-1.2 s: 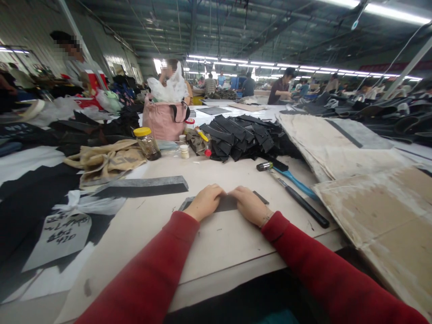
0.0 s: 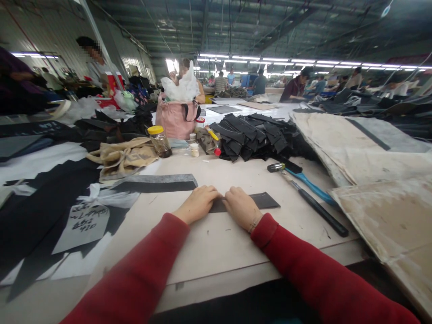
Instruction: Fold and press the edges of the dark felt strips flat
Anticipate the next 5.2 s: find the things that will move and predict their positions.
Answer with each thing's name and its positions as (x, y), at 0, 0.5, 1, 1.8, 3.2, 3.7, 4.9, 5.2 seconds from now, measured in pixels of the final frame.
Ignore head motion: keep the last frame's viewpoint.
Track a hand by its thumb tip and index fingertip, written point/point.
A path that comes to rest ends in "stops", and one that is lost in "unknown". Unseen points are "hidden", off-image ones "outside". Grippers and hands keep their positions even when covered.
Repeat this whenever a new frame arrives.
dark felt strip with folded edges: (231, 202) (229, 204) (230, 207) (240, 234) (240, 234) (240, 235) (244, 237) (242, 205)
left hand: (213, 198)/(221, 198) (204, 198)/(212, 200) (202, 201)/(206, 187) (210, 202)/(208, 200) (196, 195)/(202, 198) (210, 199)/(216, 195) (217, 199)/(219, 195) (212, 201)/(213, 200)
right hand: (225, 201)/(226, 202) (224, 202)/(215, 202) (218, 205)/(219, 206) (215, 194)/(210, 191) (219, 198)/(211, 200) (223, 191)/(218, 190) (228, 208)/(227, 201) (229, 194)/(224, 196)

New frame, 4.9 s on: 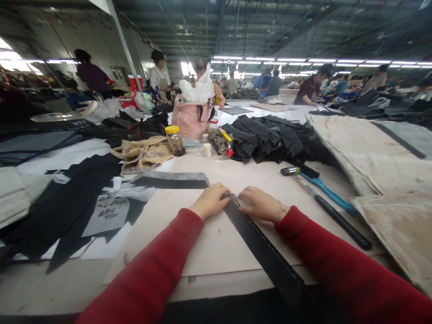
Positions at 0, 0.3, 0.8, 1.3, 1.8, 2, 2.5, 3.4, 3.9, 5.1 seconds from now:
dark felt strip with folded edges: (255, 239) (254, 207) (259, 206) (261, 207) (258, 206) (255, 206) (257, 206) (248, 207) (241, 206) (243, 204)
black-handled hammer: (320, 200) (320, 200) (320, 200) (320, 200) (320, 200) (320, 200) (320, 200) (320, 200) (323, 200) (357, 213)
left hand: (228, 199)/(230, 195) (224, 201)/(224, 200) (224, 194)/(225, 196) (221, 193)/(226, 194) (222, 194)/(225, 196) (222, 195)/(223, 198) (221, 201)/(222, 203) (220, 196)/(225, 191) (276, 213)/(282, 210) (275, 215)/(270, 213)
right hand: (240, 209)/(239, 202) (241, 195)/(235, 197) (239, 198)/(230, 196) (238, 197)/(229, 196) (239, 200)/(230, 199) (237, 200)/(232, 201) (232, 201)/(230, 205) (286, 208)/(281, 200) (322, 205)/(316, 196) (362, 243)/(346, 213)

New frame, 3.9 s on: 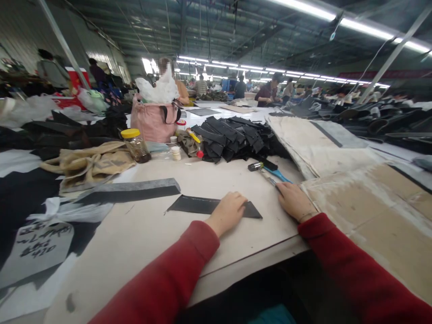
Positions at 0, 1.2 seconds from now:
black-handled hammer: (281, 189) (301, 196)
left hand: (245, 207)/(250, 203) (244, 209)/(241, 208)
right hand: (281, 193)/(276, 186) (307, 219)/(295, 197)

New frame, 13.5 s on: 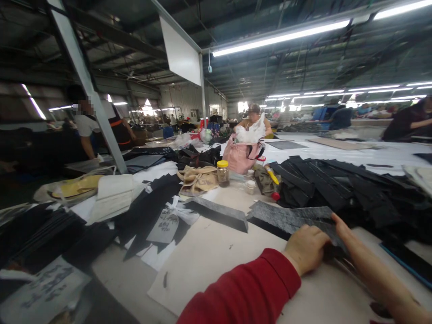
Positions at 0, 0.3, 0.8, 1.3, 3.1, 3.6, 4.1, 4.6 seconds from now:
dark felt strip with gray glued edge: (297, 221) (290, 217) (291, 221) (282, 216) hidden (261, 282) (244, 282) (244, 282)
left hand: (325, 245)/(330, 246) (318, 240)/(328, 244) (318, 235)/(323, 234) (310, 227)/(315, 229) unknown
right hand: (333, 228)/(325, 216) (357, 222)/(335, 220) (349, 227)/(340, 227) (317, 235)/(314, 242) (287, 236)/(285, 235) (309, 234)/(300, 223) (311, 233)/(303, 224) (294, 236)/(287, 230)

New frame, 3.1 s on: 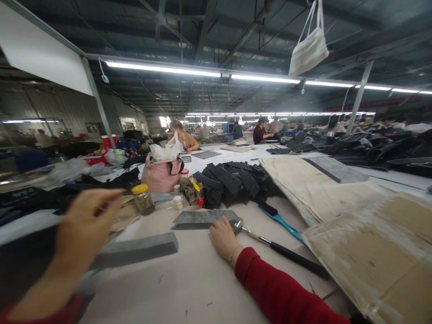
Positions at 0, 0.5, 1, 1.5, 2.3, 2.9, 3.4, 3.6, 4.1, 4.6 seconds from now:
dark felt strip with gray glued edge: hidden (196, 292) (178, 307) stops
dark felt strip with gray glued edge: hidden hidden (132, 253) (131, 253) (124, 258) (129, 257) (125, 258) (118, 253) outside (5, 272)
right hand: (211, 234)/(210, 233) (222, 223)/(217, 218) (223, 222)/(219, 218) (213, 231)/(210, 229) (166, 268)/(165, 273) (165, 265)/(170, 264) (151, 270)/(154, 267) (150, 273)/(154, 267) (151, 273)/(155, 268) (141, 257)/(142, 267)

